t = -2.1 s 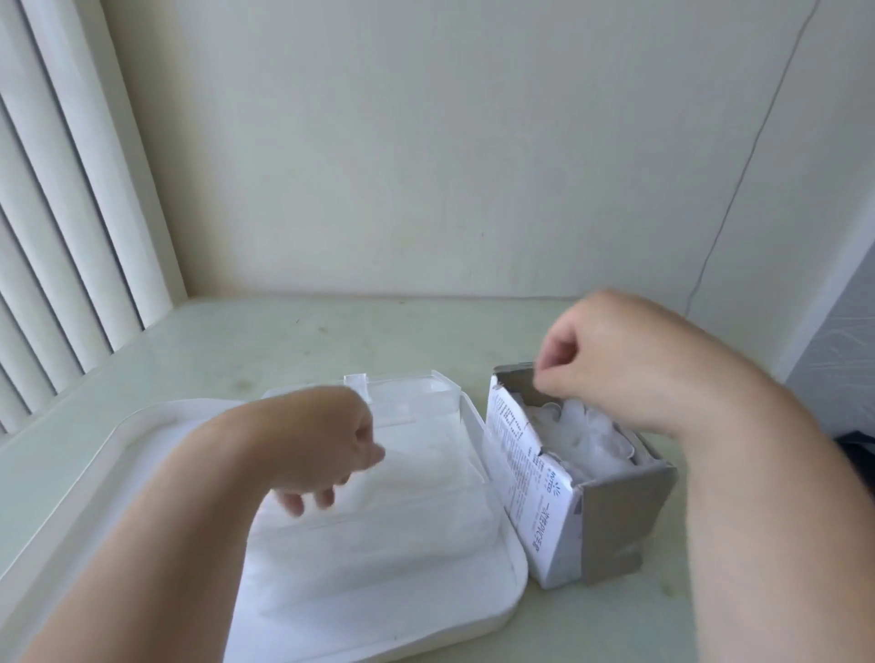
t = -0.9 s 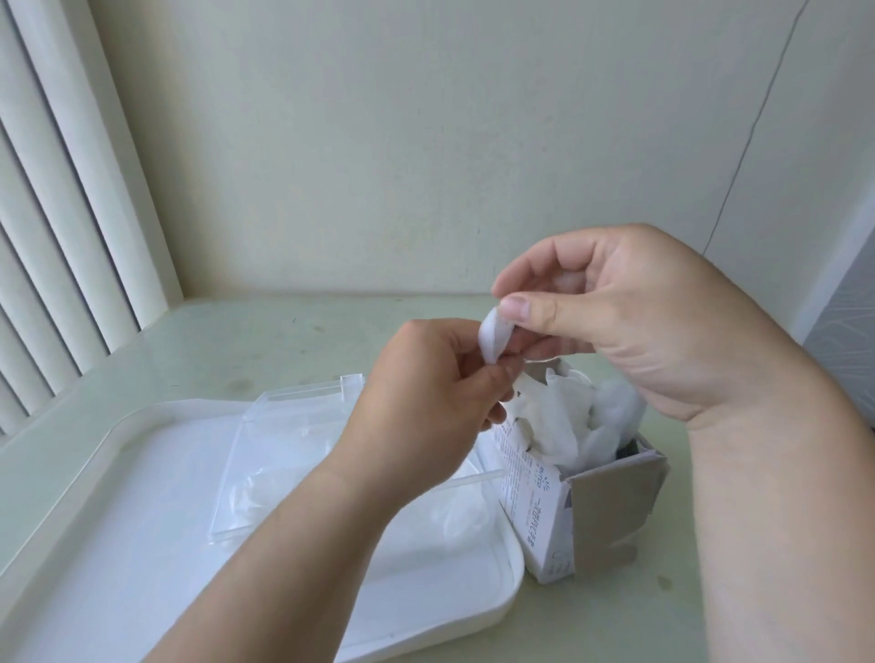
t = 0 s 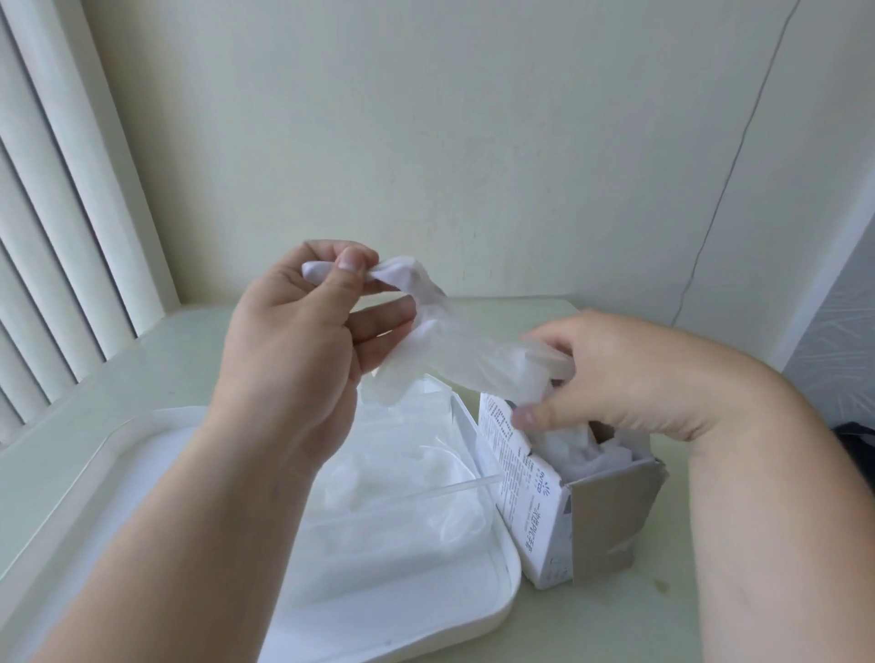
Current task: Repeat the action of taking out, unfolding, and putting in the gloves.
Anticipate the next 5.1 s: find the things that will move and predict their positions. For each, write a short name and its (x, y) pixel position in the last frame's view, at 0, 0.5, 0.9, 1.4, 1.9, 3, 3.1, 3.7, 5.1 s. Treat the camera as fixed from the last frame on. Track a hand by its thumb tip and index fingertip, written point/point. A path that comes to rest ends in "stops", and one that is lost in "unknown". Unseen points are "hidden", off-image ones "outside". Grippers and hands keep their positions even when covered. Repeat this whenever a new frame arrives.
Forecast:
translucent white disposable glove: (444, 342) (474, 360) (491, 364) (425, 379) (450, 382) (472, 430) (435, 412) (406, 430) (401, 442)
translucent white disposable glove: hidden hidden hidden hidden hidden hidden hidden (559, 408) (498, 307)
left hand: (358, 255)/(370, 268) (305, 224)/(408, 287) (450, 307)/(475, 310) (414, 295)/(445, 270) (416, 286)/(443, 307) (420, 297)/(471, 330) (392, 291)/(454, 318) (350, 292)/(410, 306) (400, 307)/(420, 284)
right hand: (508, 427)/(524, 402) (539, 277)/(523, 255) (524, 321)/(525, 314) (467, 296)/(437, 334) (464, 300)/(450, 301) (501, 293)/(524, 291) (547, 316)/(560, 319) (542, 389)/(556, 408) (597, 236)/(577, 234)

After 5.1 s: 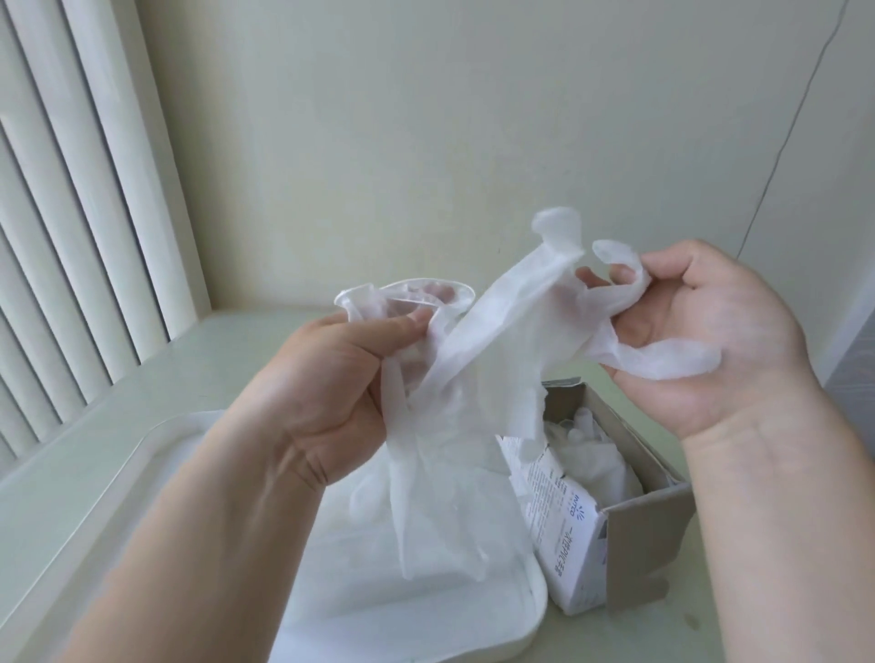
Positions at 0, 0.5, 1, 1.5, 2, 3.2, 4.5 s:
translucent white disposable glove: (435, 458) (452, 476) (450, 474) (369, 407) (375, 477) (406, 440) (407, 436)
translucent white disposable glove: (533, 328) (507, 359) (449, 392) (573, 335) (519, 475) (449, 432) (424, 429)
left hand: (438, 325)/(457, 303) (430, 318)/(471, 337) (416, 337)/(458, 333) (333, 267)/(413, 281) (406, 318)/(439, 366) (411, 310)/(424, 319) (458, 307)/(474, 301)
right hand: (637, 263)/(617, 259) (560, 284)/(565, 282) (443, 364)/(430, 341) (590, 270)/(580, 275) (519, 357)/(463, 298) (479, 339)/(452, 343) (476, 324)/(484, 207)

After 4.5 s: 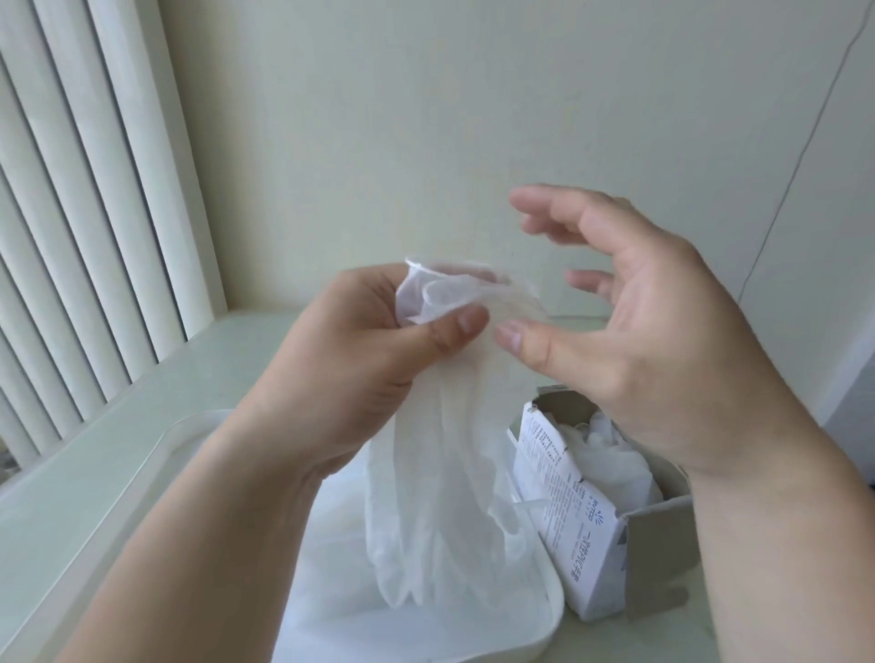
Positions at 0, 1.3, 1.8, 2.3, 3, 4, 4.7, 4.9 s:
translucent white disposable glove: (437, 437) (387, 458) (413, 508) (413, 508) hidden hidden hidden hidden
translucent white disposable glove: (451, 431) (402, 454) (416, 504) (416, 504) hidden hidden hidden hidden
translucent white disposable glove: hidden hidden hidden hidden (613, 464) (539, 378) (570, 399) (563, 412)
left hand: (480, 310)/(496, 304) (339, 470)/(338, 464) (374, 479)/(371, 423) (345, 496)/(393, 500) (422, 472)/(392, 502) (518, 356)/(524, 403) (510, 379)/(550, 401) (505, 370)/(530, 361)
right hand: (499, 327)/(507, 210) (505, 421)/(493, 406) (503, 413)/(472, 419) (462, 486)/(468, 505) (596, 451)/(606, 455) (543, 430)/(563, 415) (551, 371)/(547, 360) (569, 400)/(568, 404)

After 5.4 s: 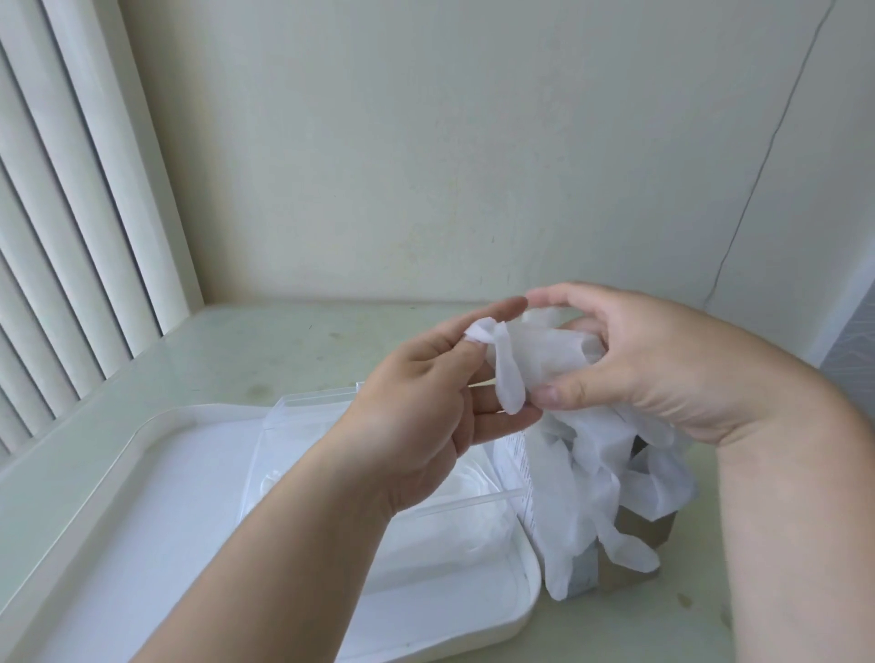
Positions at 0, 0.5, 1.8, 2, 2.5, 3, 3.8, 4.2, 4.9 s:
translucent white disposable glove: (540, 358) (478, 337) (497, 352) (499, 359) (489, 392) (462, 396) (423, 358) (404, 377) (418, 391)
left hand: (482, 342)/(528, 318) (413, 298)/(447, 289) (451, 296)/(441, 272) (471, 287)/(495, 314) (451, 311)/(440, 303) (416, 303)/(368, 262) (378, 249)/(421, 281) (350, 265)/(410, 272) (371, 289)/(422, 296)
right hand: (524, 430)/(509, 311) (617, 414)/(610, 401) (537, 276)/(508, 280) (515, 293)/(478, 269) (529, 291)/(489, 285) (509, 353)/(489, 320) (553, 292)/(558, 304) (543, 364)/(624, 384) (550, 371)/(614, 384)

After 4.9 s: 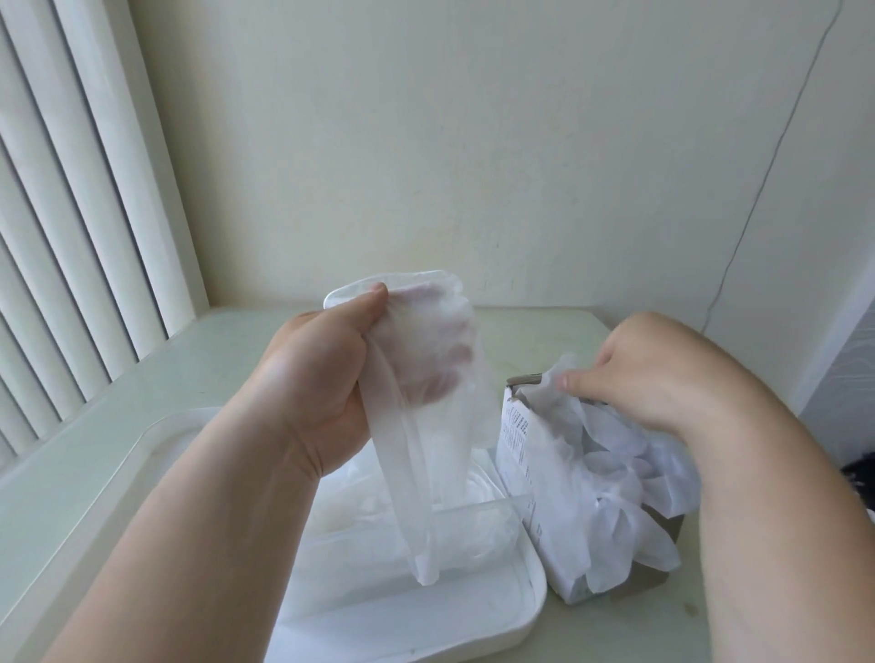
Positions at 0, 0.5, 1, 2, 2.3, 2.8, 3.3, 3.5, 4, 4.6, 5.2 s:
translucent white disposable glove: (424, 396) (425, 399) (447, 429) (395, 388) (393, 395) (400, 395) (419, 436) (417, 435) (414, 407) (416, 436) (428, 389)
translucent white disposable glove: (581, 403) (588, 296) (499, 263) (457, 408) (468, 414) (518, 371) (465, 393) (465, 392) (577, 344) (435, 394) (461, 360)
left hand: (378, 295)/(429, 302) (379, 307)/(425, 313) (407, 270)/(488, 296) (400, 308)/(422, 276) (415, 314)/(440, 284) (363, 291)/(415, 295) (376, 254)/(448, 304) (399, 262)/(487, 319) (360, 280)/(423, 287) (418, 325)/(456, 317) (424, 318)/(449, 275)
right hand: (556, 377)/(621, 391) (649, 251)/(651, 279) (537, 263)/(544, 262) (486, 364)/(448, 341) (472, 331)/(434, 355) (527, 286)/(459, 259) (494, 347)/(446, 332) (499, 344)/(448, 329) (600, 260)/(557, 211) (451, 289)/(438, 232) (527, 253)/(527, 203)

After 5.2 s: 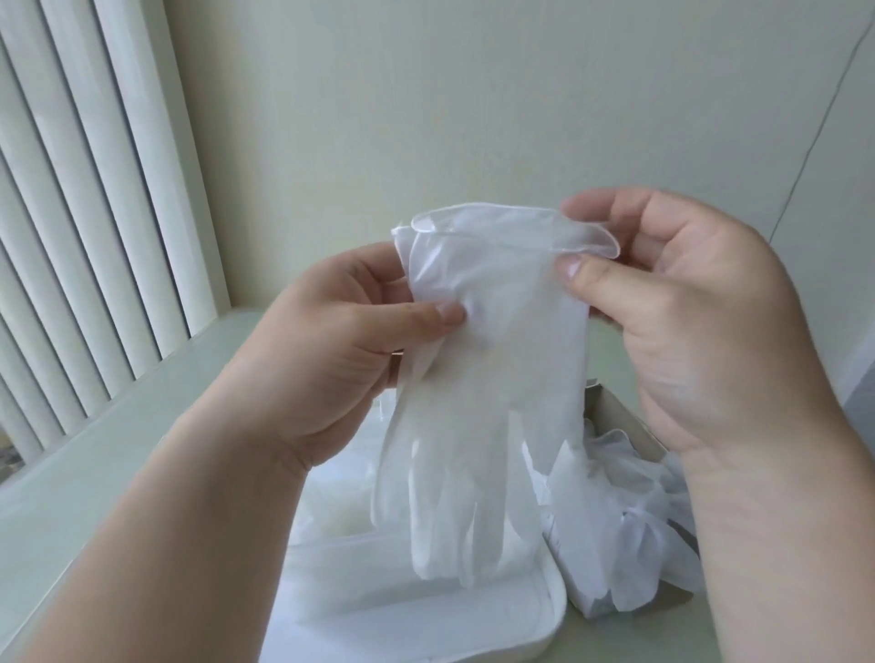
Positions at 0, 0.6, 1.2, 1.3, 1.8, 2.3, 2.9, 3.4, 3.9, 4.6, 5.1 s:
translucent white disposable glove: (458, 396) (516, 372) (389, 453) (397, 476) (412, 507) (412, 507) hidden hidden hidden hidden hidden
translucent white disposable glove: (492, 369) (563, 365) (402, 449) (410, 473) (417, 502) (417, 502) hidden hidden hidden hidden hidden
translucent white disposable glove: hidden hidden hidden hidden hidden (628, 496) (606, 379) (531, 400) (529, 383) (439, 350) (450, 385)
translucent white disposable glove: hidden hidden hidden hidden hidden hidden (658, 496) (658, 496) (658, 496) (658, 496) (638, 403)
left hand: (456, 326)/(480, 284) (493, 445)/(517, 412) (366, 438)/(371, 443) (373, 453)/(379, 455) (350, 520)/(389, 477) (439, 441)/(422, 433) (529, 365)/(524, 371) (481, 336)/(490, 308) (506, 346)/(449, 212) (403, 268)/(472, 269) (401, 288)/(462, 291)
right hand: (561, 265)/(561, 214) (578, 250)/(544, 249) (489, 405)/(484, 382) (504, 407)/(494, 375) (475, 476)/(447, 501) (586, 439)/(624, 429) (633, 282)/(628, 304) (581, 397)/(593, 356) (572, 285)/(529, 290) (591, 454)/(608, 468) (611, 404)/(611, 354)

